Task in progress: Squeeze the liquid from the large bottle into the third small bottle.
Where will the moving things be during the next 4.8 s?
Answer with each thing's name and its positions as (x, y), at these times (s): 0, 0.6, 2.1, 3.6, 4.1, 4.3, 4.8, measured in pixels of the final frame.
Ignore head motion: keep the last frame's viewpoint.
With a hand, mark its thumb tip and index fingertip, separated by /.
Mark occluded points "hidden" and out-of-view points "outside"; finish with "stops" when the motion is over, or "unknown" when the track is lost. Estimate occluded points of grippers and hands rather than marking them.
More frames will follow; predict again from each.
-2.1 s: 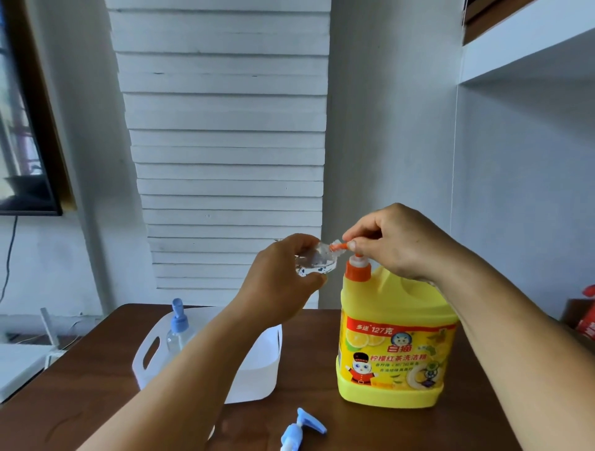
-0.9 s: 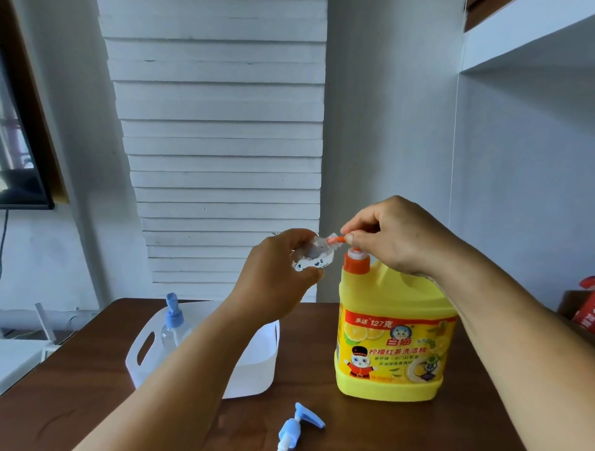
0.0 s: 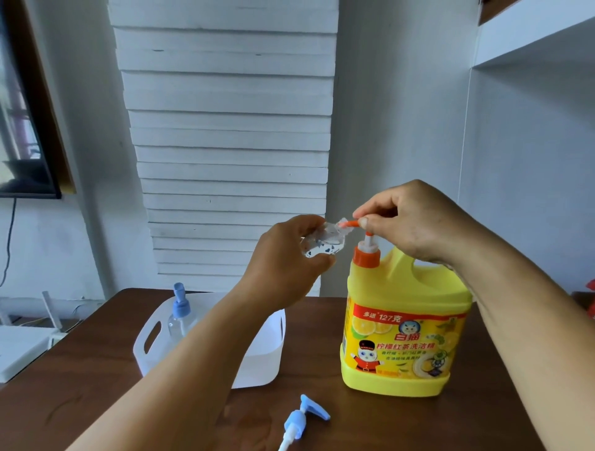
small clear patterned bottle: (324, 240) (324, 244) (321, 246) (322, 246) (321, 247) (320, 246) (332, 253)
left hand: (333, 254)/(329, 224) (332, 257)/(330, 227) (330, 260)/(330, 231) (332, 261)/(330, 233) (332, 260)/(328, 230) (331, 260)/(329, 230) (346, 267)/(336, 241)

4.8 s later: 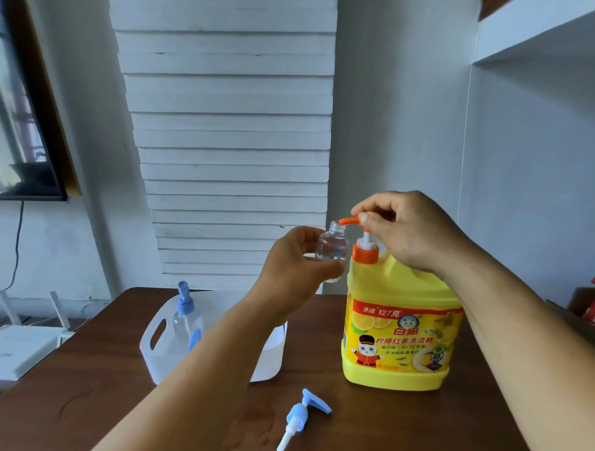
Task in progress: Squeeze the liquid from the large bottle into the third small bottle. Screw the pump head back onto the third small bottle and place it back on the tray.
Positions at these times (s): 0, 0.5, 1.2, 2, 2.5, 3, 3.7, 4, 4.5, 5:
small clear patterned bottle: (332, 250) (288, 273) (252, 342) (273, 355) (271, 345) (278, 343) (282, 340) (278, 342) stops
blue pump head with tube: (298, 414) (298, 414) (302, 417) (279, 273) (273, 299) (280, 296) (284, 300) (280, 301) (279, 306) (286, 295)
left hand: (345, 264)/(335, 239) (301, 284)/(291, 257) (266, 358)/(253, 327) (285, 373)/(278, 336) (288, 357)/(282, 317) (295, 355)/(288, 316) (297, 354)/(288, 313) (291, 349)/(282, 317) (287, 349)/(283, 323) (188, 289)/(175, 262)
right hand: (361, 209)/(349, 211) (311, 234)/(305, 225) (287, 394)/(304, 405) (278, 263)/(283, 240) (265, 305)/(268, 296) (264, 319)/(265, 300) (278, 310)/(266, 299) (271, 306)/(261, 300) (270, 309)/(262, 301) (278, 296)/(274, 285)

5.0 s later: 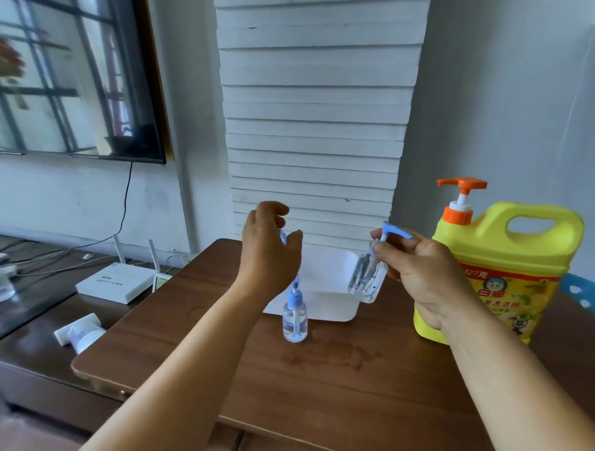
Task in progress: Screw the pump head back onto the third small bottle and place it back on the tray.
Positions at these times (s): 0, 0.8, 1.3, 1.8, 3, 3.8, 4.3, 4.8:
small clear patterned bottle: (368, 277) (302, 253) (294, 261) stops
blue pump head with tube: (382, 241) (312, 229) (298, 238) (296, 245) stops
small clear bottle with blue pump: (295, 318) (295, 318) (295, 318) (295, 318) (325, 266) (314, 265) stops
taller clear bottle with blue pump: (284, 240) (278, 249) stops
left hand: (295, 229)/(284, 207) (284, 244)/(278, 233) (281, 244)/(276, 235) (268, 241)/(272, 233) (344, 214)/(334, 214) (300, 286)/(297, 292) (302, 284)/(302, 288) (270, 266)/(258, 247)
right hand: (372, 243)/(370, 233) (301, 236)/(303, 229) (290, 245)/(292, 241) (298, 249)/(305, 235) (310, 241)/(309, 232) (313, 256)/(309, 249) (310, 255)/(313, 246) (347, 262)/(356, 245)

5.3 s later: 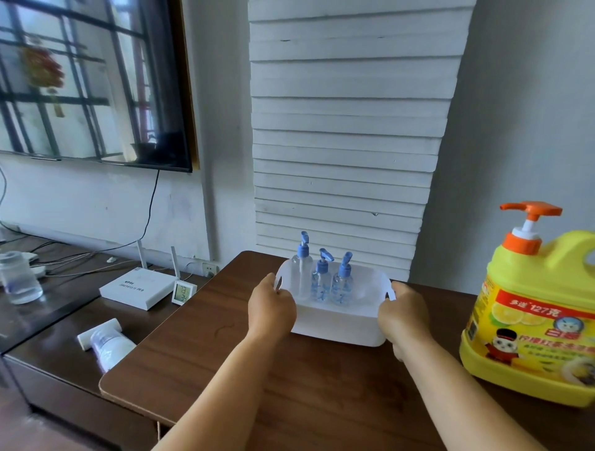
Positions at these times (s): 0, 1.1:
small clear patterned bottle: (321, 285) (280, 259)
blue pump head with tube: (324, 262) (281, 241)
small clear bottle with blue pump: (342, 285) (297, 259)
taller clear bottle with blue pump: (301, 271) (262, 247)
white plastic basket tray: (334, 305) (287, 274)
left hand: (277, 291)/(269, 271) (235, 269)/(234, 251)
right hand: (392, 309)/(378, 288) (332, 275)/(340, 254)

